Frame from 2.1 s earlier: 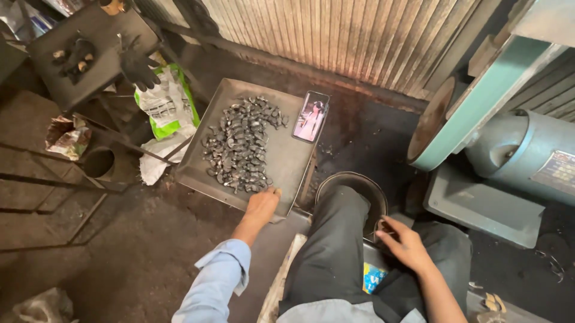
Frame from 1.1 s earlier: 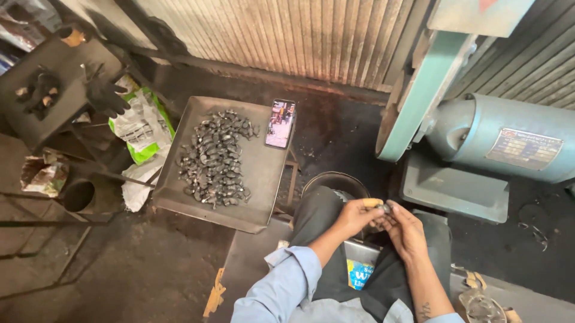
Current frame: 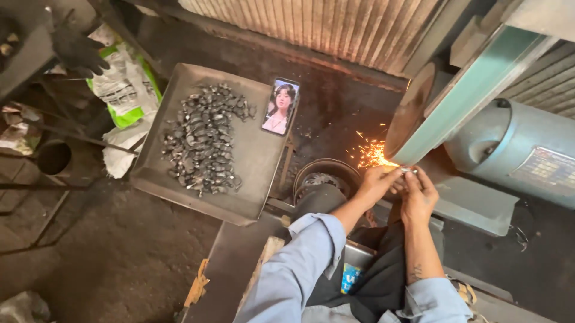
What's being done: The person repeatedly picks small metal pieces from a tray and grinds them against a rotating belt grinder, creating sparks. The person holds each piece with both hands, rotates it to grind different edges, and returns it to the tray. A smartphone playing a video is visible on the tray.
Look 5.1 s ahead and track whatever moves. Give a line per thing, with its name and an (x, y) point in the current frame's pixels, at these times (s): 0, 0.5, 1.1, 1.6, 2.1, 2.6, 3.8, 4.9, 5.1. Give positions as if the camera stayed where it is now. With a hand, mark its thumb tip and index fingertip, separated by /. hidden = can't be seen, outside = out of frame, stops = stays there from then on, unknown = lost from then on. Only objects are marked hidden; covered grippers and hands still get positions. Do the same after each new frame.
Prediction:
small dark metal piece: hidden hidden hidden (387, 198) (385, 201) (381, 206) (402, 171) hidden hidden
left hand: (403, 168)/(409, 168) (250, 175)/(252, 169) (295, 174)/(294, 157) (382, 208)/(380, 188) (381, 212)/(378, 198) (377, 208)/(374, 199) (397, 169)/(402, 169) (238, 165)/(242, 159) (289, 164)/(285, 158)
right hand: (409, 173)/(410, 165) (365, 217)/(371, 201) (352, 212)/(355, 196) (398, 198)/(395, 190) (390, 206)/(393, 191) (377, 215)/(389, 192) (404, 173)/(412, 163) (347, 227)/(349, 206) (351, 220)/(356, 200)

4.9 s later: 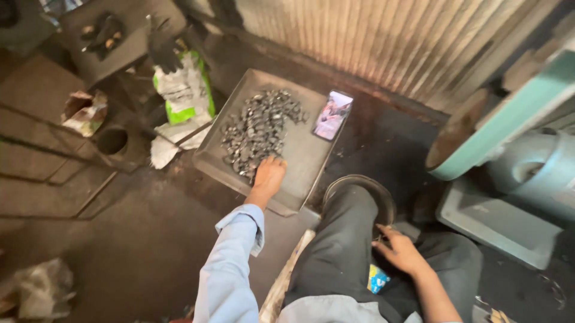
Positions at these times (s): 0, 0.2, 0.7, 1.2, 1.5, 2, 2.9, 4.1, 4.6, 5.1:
small dark metal piece: hidden hidden (419, 223) (420, 214) (432, 197) (438, 197) hidden hidden hidden hidden
small dark metal piece: hidden hidden hidden hidden hidden hidden hidden (411, 221) (419, 221) (434, 200)
left hand: (279, 168)/(283, 164) (327, 174)/(324, 168) (413, 225)/(413, 207) (414, 216)/(418, 213) (427, 197)/(432, 196) (435, 195)/(440, 196) (293, 165)/(293, 153) (412, 224)/(415, 209) (411, 222)/(414, 217) (431, 198)/(434, 198)
right hand: (375, 244)/(379, 224) (381, 236)/(388, 218) (414, 228)/(425, 216) (426, 221)/(429, 211) (437, 202)/(441, 194) (442, 200)/(443, 193) (380, 248)/(384, 230) (410, 232)/(420, 214) (422, 228)/(425, 216) (438, 203)/(444, 195)

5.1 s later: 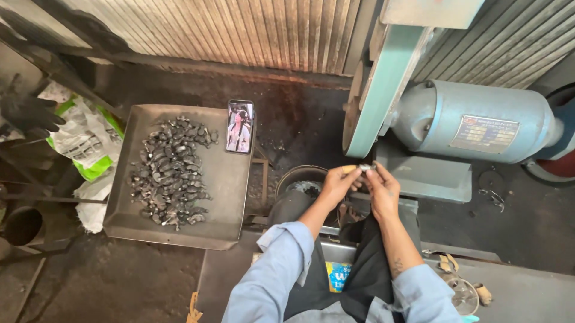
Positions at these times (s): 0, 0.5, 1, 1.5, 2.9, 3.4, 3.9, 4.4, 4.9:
small dark metal piece: hidden hidden hidden hidden hidden (284, 183) (350, 195) (359, 187) (366, 165)
left hand: (361, 168)/(365, 166) (367, 160)/(372, 160) (226, 194)/(228, 177) (256, 138)/(254, 116) (224, 184)/(222, 173) (278, 177)/(279, 164) (351, 200)/(348, 186) (351, 192)/(355, 186) (360, 167)/(364, 165)
right hand: (369, 170)/(373, 159) (374, 166)/(375, 155) (339, 220)/(340, 203) (334, 237)/(335, 219) (326, 224)/(328, 206) (327, 210)/(325, 195) (359, 191)/(358, 179) (362, 193)/(365, 178) (368, 168)/(371, 158)

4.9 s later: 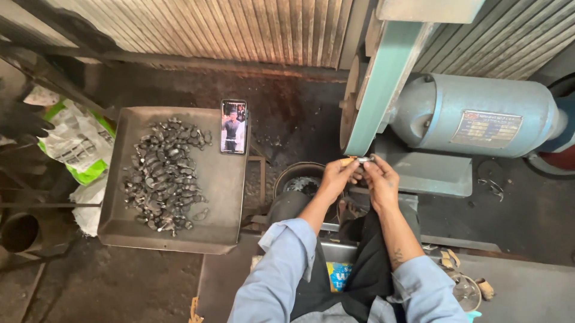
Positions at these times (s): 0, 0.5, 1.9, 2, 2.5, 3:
left hand: (358, 162)/(362, 160) (362, 158)/(363, 155) (240, 209)/(237, 202) (243, 213)/(238, 202) (278, 189)/(270, 177) (276, 192)/(265, 179)
right hand: (367, 163)/(370, 153) (373, 164)/(379, 153) (321, 222)/(321, 209) (320, 222)/(320, 208) (388, 204)/(396, 192) (417, 197)/(426, 190)

